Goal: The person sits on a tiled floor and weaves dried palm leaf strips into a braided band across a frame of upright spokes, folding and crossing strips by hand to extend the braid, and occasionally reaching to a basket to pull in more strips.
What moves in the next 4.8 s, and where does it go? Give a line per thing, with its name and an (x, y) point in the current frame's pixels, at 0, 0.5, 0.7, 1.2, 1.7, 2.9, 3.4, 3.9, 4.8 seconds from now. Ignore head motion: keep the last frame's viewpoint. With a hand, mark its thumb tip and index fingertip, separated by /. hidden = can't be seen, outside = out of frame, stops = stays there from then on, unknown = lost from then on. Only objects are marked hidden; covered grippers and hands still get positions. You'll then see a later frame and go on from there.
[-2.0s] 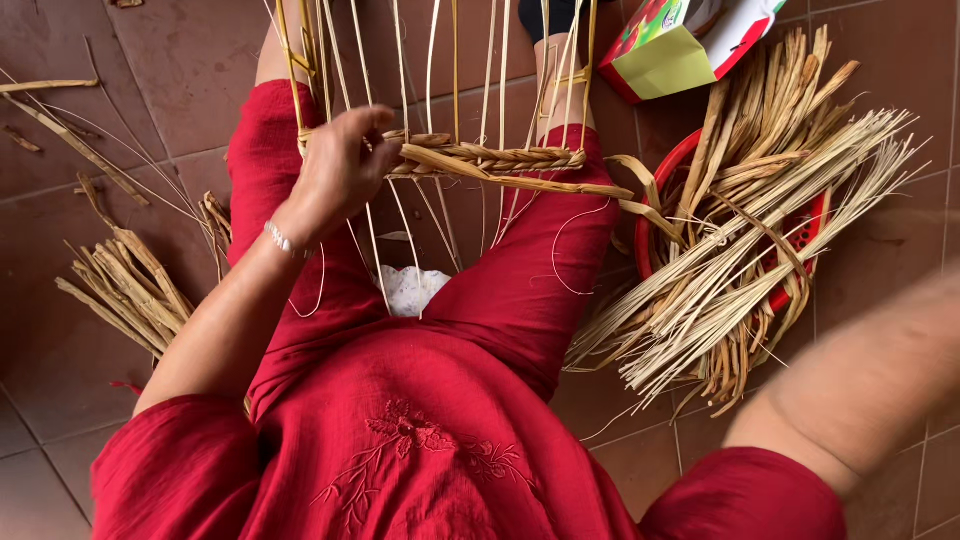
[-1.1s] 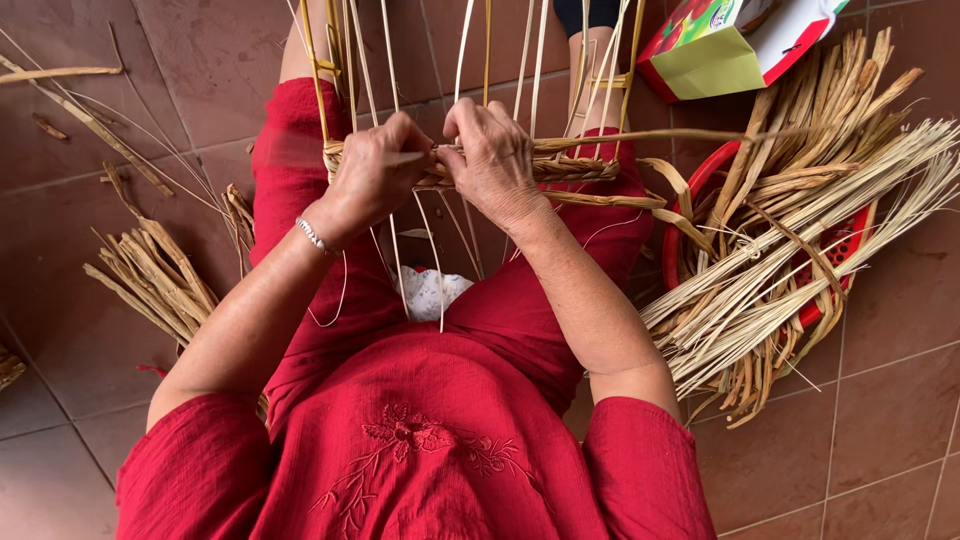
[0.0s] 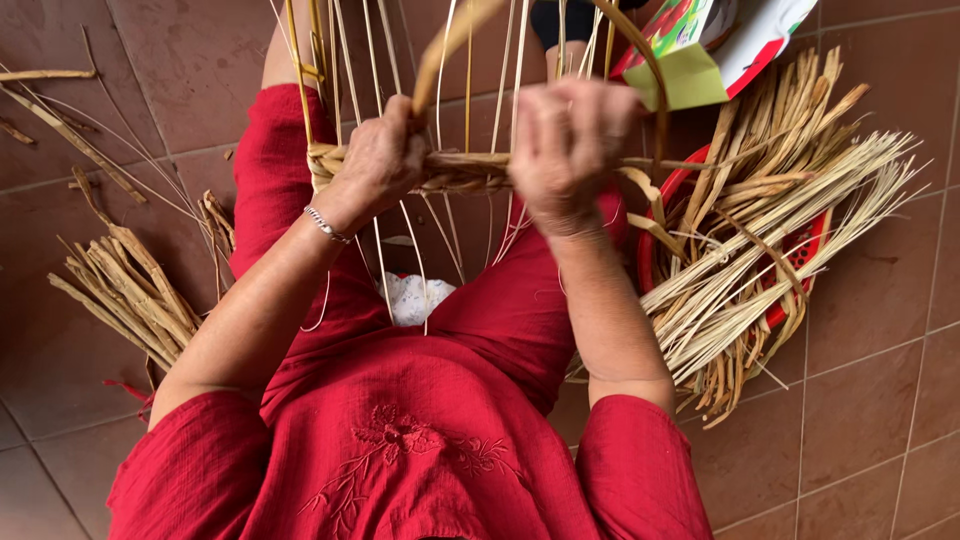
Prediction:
long tan palm leaf strip: (502, 8) (494, 12) (536, 7) (580, 76) (568, 185) (601, 154) (600, 143) (639, 174) (496, 84)
long brownish palm leaf strip: (638, 162) (628, 165) (630, 166) (642, 178) (688, 205) (646, 205) (613, 125) outside (640, 110)
left hand: (420, 133)/(414, 125) (437, 132)/(433, 114) (450, 161)/(447, 146) (438, 145)/(428, 135) (439, 131)/(440, 124) (429, 143)/(415, 70) (463, 162)/(463, 152) (449, 130)/(445, 127) (370, 132)/(369, 97)
right hand: (510, 96)/(515, 94) (454, 138)/(442, 131) (475, 122)/(467, 106) (489, 161)/(514, 158) (578, 212)/(598, 190) (544, 200)/(553, 193) (666, 111)/(682, 111) (485, 100)/(480, 74) (510, 112)/(507, 120)

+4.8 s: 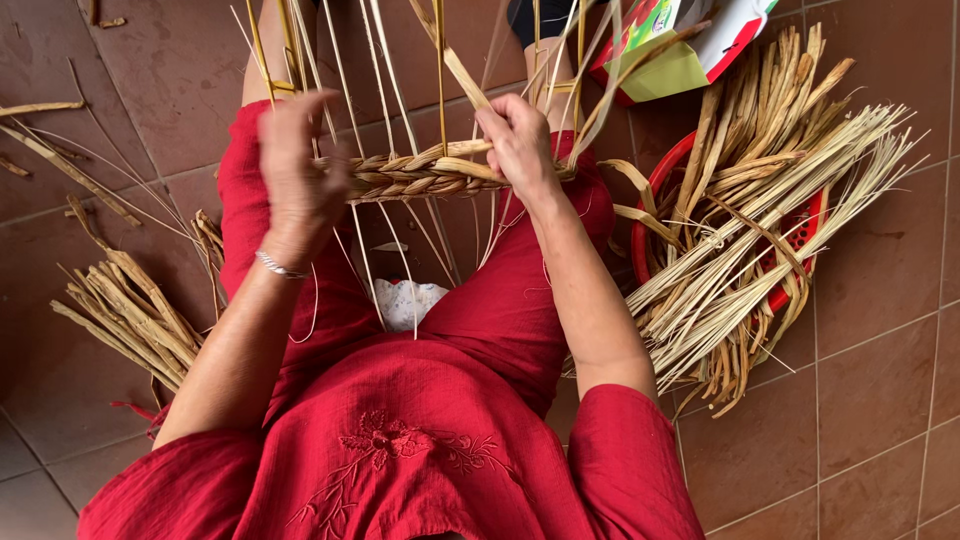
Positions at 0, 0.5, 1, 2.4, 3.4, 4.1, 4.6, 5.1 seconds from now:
long tan palm leaf strip: (468, 83) (461, 105) (510, 84) (526, 197) (564, 211) (516, 53) (430, 22) (545, 101)
long brownish palm leaf strip: (607, 98) (613, 110) (613, 110) (613, 110) (582, 198) (622, 219) stops
left hand: (340, 139)/(334, 104) (298, 124)/(306, 133) (287, 111)/(306, 123) (269, 87)/(283, 108) (438, 175)/(444, 156) (432, 131)/(429, 119) (434, 131)/(423, 100) (458, 156)/(458, 142)
right hand: (482, 109)/(481, 117) (491, 164)/(495, 182) (580, 145)/(558, 153) (632, 223)/(616, 222) (574, 237)/(600, 229) (668, 100)/(686, 86) (472, 127)/(473, 105) (487, 138)/(478, 115)

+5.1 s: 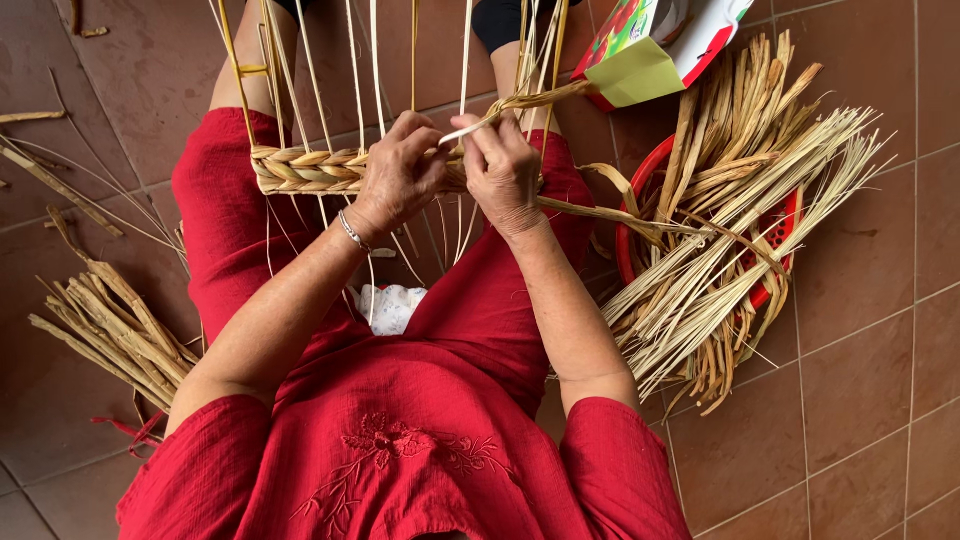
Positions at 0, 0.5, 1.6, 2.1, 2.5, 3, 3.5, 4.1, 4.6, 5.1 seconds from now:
yellow wire frame with spokes and braided band: (399, 138) (400, 144) (395, 147) stops
long tan palm leaf strip: (525, 102) (541, 120) (616, 176) (616, 176) (616, 176) (616, 176) (616, 176) (616, 176) (616, 176) (537, 215)
long brownish palm leaf strip: (593, 212) (593, 212) (524, 209) (666, 242) (616, 238) (571, 192) (441, 26) (489, 82) (590, 154) (626, 208)
left hand: (441, 159)/(441, 144) (451, 161)/(456, 146) (429, 149)/(414, 106) (442, 184)/(453, 169) (446, 166)/(444, 165) (437, 146)/(436, 142) (414, 120)/(406, 115) (453, 172)/(460, 157) (451, 150)/(446, 104) (463, 174)/(469, 157)
right hand: (470, 140)/(461, 117) (466, 150)/(461, 125) (527, 189)/(536, 187) (620, 238)/(627, 227) (739, 293)/(752, 288) (559, 276)/(559, 270) (461, 141)/(459, 122) (518, 150)/(526, 152) (555, 186)/(562, 181) (540, 221)/(567, 192)

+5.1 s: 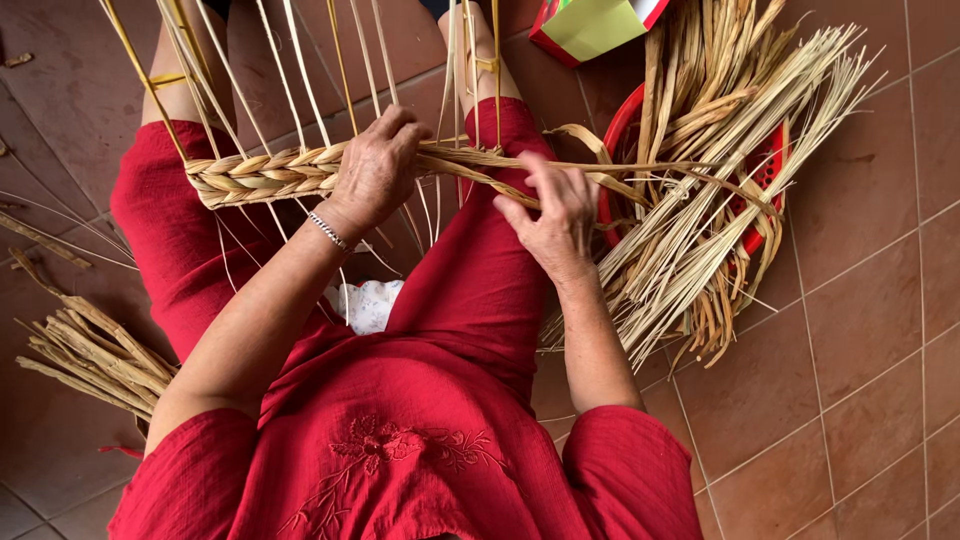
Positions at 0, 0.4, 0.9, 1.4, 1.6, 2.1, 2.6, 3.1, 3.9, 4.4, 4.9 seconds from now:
long tan palm leaf strip: (502, 186) (514, 89) (458, 35) (581, 61) (555, 80) (564, 165) (547, 149) (705, 99) (531, 85) (600, 130) (600, 128)
long brownish palm leaf strip: (630, 166) (630, 166) (630, 166) (630, 166) (630, 166) (580, 184) (552, 194) (579, 124) (545, 132) (617, 163) (617, 163)
left hand: (420, 152)/(424, 134) (424, 139)/(416, 137) (424, 125)/(417, 109) (442, 155)/(438, 142) (427, 138)/(417, 130) (415, 113)/(412, 93) (413, 129)/(416, 85) (446, 151)/(451, 138) (459, 150)/(454, 136) (426, 84)/(443, 114) (459, 138)/(449, 133)
right hand: (510, 190)/(532, 157) (516, 100)/(522, 102) (451, 136)/(430, 131) (454, 135)/(485, 127) (460, 143)/(485, 136) (594, 173)/(612, 170) (524, 195)/(534, 192) (572, 103)/(597, 111) (553, 73)/(573, 75) (480, 143)/(503, 138) (480, 137)/(506, 132)

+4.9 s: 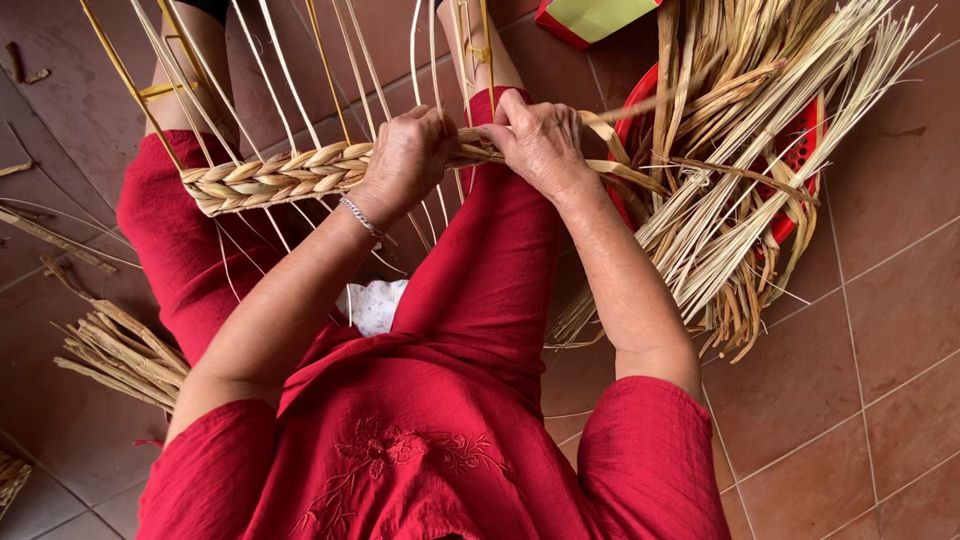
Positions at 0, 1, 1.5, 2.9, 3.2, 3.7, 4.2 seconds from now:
long tan palm leaf strip: (607, 114) (529, 136) (398, 27) (499, 154) (524, 156) (547, 108) (468, 16)
long brownish palm leaf strip: (607, 168) (607, 168) (607, 168) (528, 135) (541, 138) (556, 134) (608, 161)
left hand: (457, 132)/(446, 128) (472, 150)/(477, 130) (441, 108)/(422, 88) (463, 122)/(459, 120) (464, 127)/(453, 93) (491, 131)/(487, 124) (491, 120)/(485, 116)
right hand: (481, 130)/(507, 124) (551, 123)/(557, 133) (474, 98)/(473, 68) (518, 136)/(541, 139) (544, 137)/(559, 136) (570, 97)/(582, 94) (490, 76)/(482, 57)

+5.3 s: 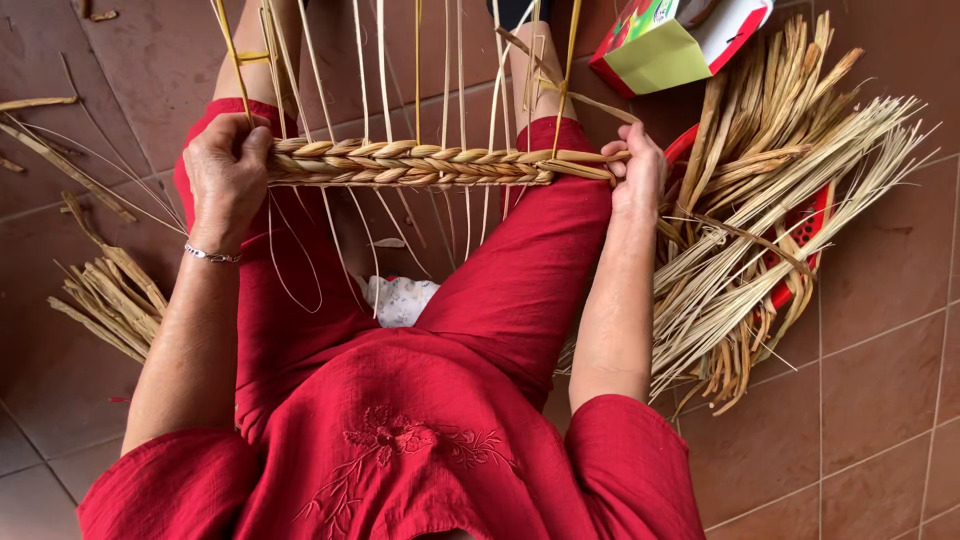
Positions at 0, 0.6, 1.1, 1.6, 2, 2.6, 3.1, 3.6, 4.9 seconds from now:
yellow wire frame with spokes and braided band: (408, 138) (389, 129) (390, 132) (391, 134) (412, 135) (421, 161) stops
long tan palm leaf strip: (578, 165) (609, 150) (606, 148) (606, 148) (606, 148) (606, 148) (606, 148) (606, 148) hidden
long brownish palm leaf strip: (593, 172) (606, 204) stops
bundle of thin pale reeds: (787, 240) (787, 240) (787, 240) (787, 240) (754, 330) (754, 329) (726, 338) (710, 338) (710, 338)
curved dried palm leaf strip: hidden hidden (761, 266) (761, 266) (761, 266) (761, 266) (761, 266) (727, 329) (694, 438)
left hand: (258, 128)/(257, 125) (227, 125)/(224, 132) unknown
right hand: (640, 108)/(618, 118) (717, 117)/(706, 106) (693, 272)/(694, 273) (706, 272)/(716, 279) (739, 296)/(743, 299) (763, 296)/(758, 294) (730, 329)/(738, 329) (684, 310)/(684, 309) (691, 447)/(685, 444)

